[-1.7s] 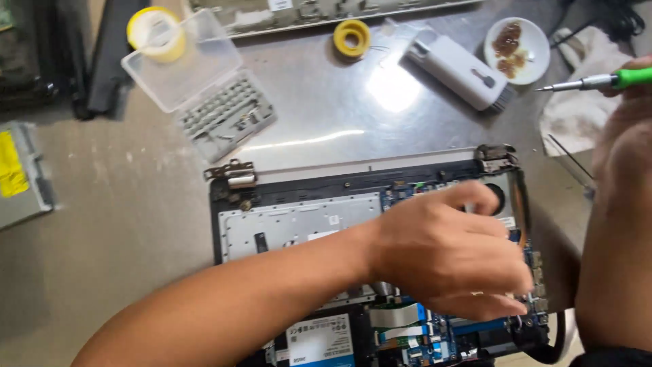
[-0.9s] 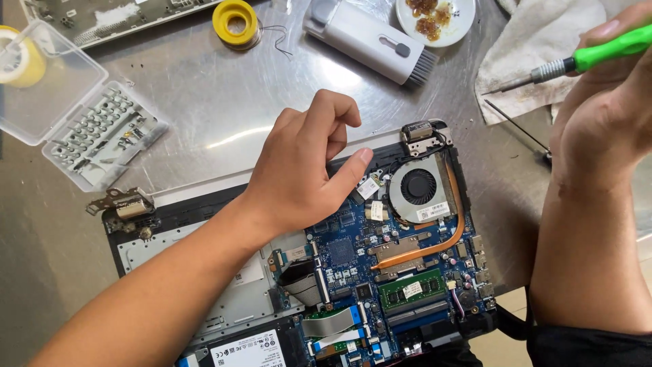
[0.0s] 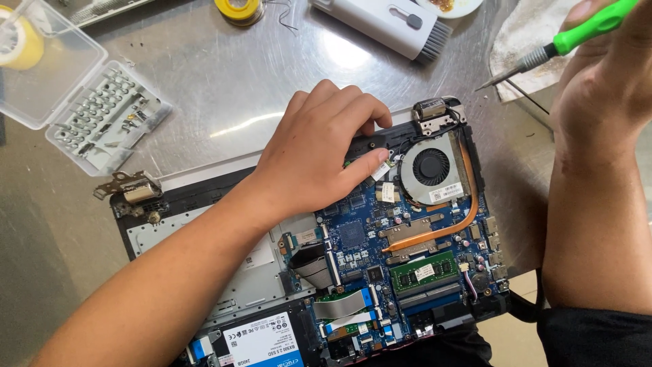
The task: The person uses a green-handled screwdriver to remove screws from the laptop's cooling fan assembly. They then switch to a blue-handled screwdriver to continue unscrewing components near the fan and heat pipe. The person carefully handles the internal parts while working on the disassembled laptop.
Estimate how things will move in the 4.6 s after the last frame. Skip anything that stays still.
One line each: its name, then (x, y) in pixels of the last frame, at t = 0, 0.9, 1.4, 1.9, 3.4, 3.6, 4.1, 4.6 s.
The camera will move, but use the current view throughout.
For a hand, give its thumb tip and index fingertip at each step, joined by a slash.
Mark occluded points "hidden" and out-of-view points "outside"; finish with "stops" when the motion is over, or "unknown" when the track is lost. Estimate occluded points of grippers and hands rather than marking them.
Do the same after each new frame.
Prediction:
green-handled screwdriver: (565, 43) (496, 42) (379, 35) (185, 25) (139, 77) (136, 80) (147, 67) (97, 0)
clear plastic screwdriver bit case: (79, 97) (79, 97) (79, 97) (79, 97) (79, 97) (80, 94) (103, 91) (113, 102)
left hand: (383, 155)/(384, 131) (390, 162)/(383, 121) (396, 166)/(397, 107) (384, 155)/(389, 121) (383, 149)/(396, 107) (385, 153)/(394, 113) (383, 154)/(396, 122) (376, 153)/(389, 125)
right hand: outside/(588, 19) (531, 48)/(507, 25) unknown

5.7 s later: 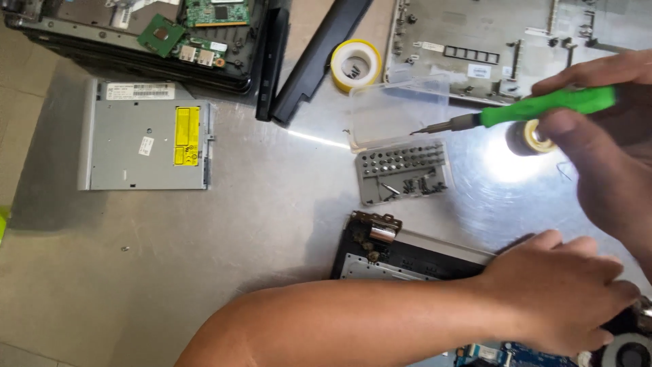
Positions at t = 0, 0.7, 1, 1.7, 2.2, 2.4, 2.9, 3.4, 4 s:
green-handled screwdriver: (520, 111) outside outside outside outside outside outside outside outside
left hand: (609, 333)/(626, 299) (607, 332)/(629, 327) (616, 339)/(623, 331) (619, 339)/(625, 335) (617, 341)/(626, 336) (619, 342)/(626, 336) (622, 343)/(626, 336) (639, 359)/(637, 341) (637, 359)/(642, 339)
right hand: (549, 115)/(576, 79) outside outside outside outside outside outside outside outside

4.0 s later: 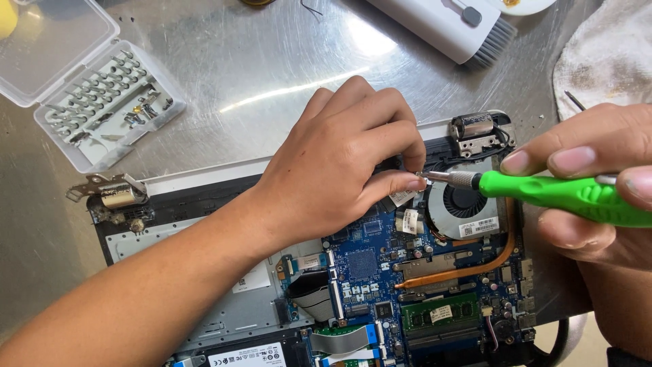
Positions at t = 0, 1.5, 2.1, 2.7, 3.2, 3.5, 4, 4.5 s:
green-handled screwdriver: (540, 191) (506, 184) (518, 185) (545, 181) (547, 181) (546, 181) (514, 182) (504, 184)
left hand: (425, 190)/(411, 167) (405, 186)/(401, 170) (406, 184)/(401, 172) (420, 182)/(411, 167) (422, 183)/(413, 169) (407, 187)/(418, 160) stops
right hand: (554, 212)/(627, 188) (483, 213)/(566, 169) (498, 217)/(587, 174) (527, 189)/(581, 143) (551, 229)/(651, 166) (557, 228)/(643, 155) (505, 226)/(581, 162) (489, 222)/(568, 170)

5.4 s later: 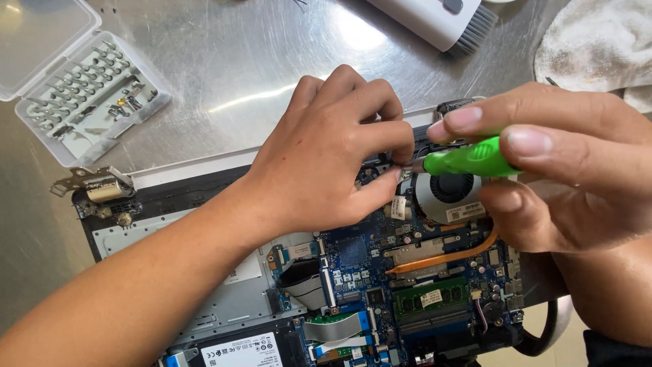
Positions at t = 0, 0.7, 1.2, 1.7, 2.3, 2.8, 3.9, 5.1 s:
green-handled screwdriver: (464, 160) (465, 164) (464, 174) (464, 176) (433, 131) (431, 121) (441, 135) (451, 133)
left hand: (396, 169)/(399, 164) (394, 171)/(405, 167) (393, 171)/(407, 169) (394, 173)/(407, 169) (415, 175)/(406, 168) stops
right hand: (503, 172)/(513, 128) (516, 188)/(519, 147) (494, 190)/(521, 173) (477, 201)/(515, 172) (551, 188)/(620, 121) (483, 243)/(483, 227) (474, 236)/(482, 227) (479, 233)/(481, 227)

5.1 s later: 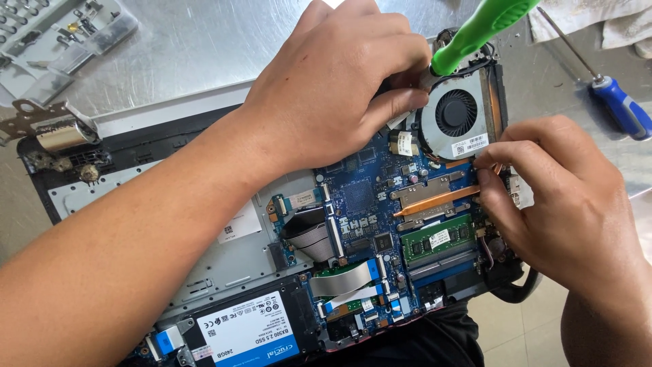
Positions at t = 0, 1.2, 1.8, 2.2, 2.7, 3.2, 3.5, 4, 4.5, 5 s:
green-handled screwdriver: (469, 39) (470, 29) (462, 32) (462, 30) (464, 28) (465, 26) (465, 26) (462, 27) (461, 26) (456, 30)
right hand: (485, 165)/(487, 157) (496, 162)/(490, 151) (498, 172)/(493, 162) (506, 167)/(493, 157) (506, 175)/(488, 162) (508, 165)/(493, 161) (499, 173)/(490, 162) (488, 179)/(495, 163) (499, 167)/(490, 151) (491, 164)/(493, 152)

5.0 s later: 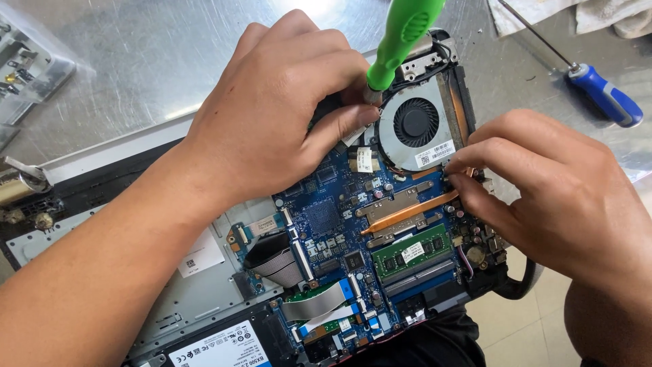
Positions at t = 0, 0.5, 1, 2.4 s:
green-handled screwdriver: (394, 47) (376, 41) (483, 272) (432, 230)
left hand: (376, 115)/(361, 103) (374, 100)/(356, 96) (437, 171)/(410, 190) (432, 175)/(417, 193)
right hand: (457, 175)/(456, 164) (456, 160)/(463, 156) (498, 169)/(502, 162) (477, 186)/(458, 166)

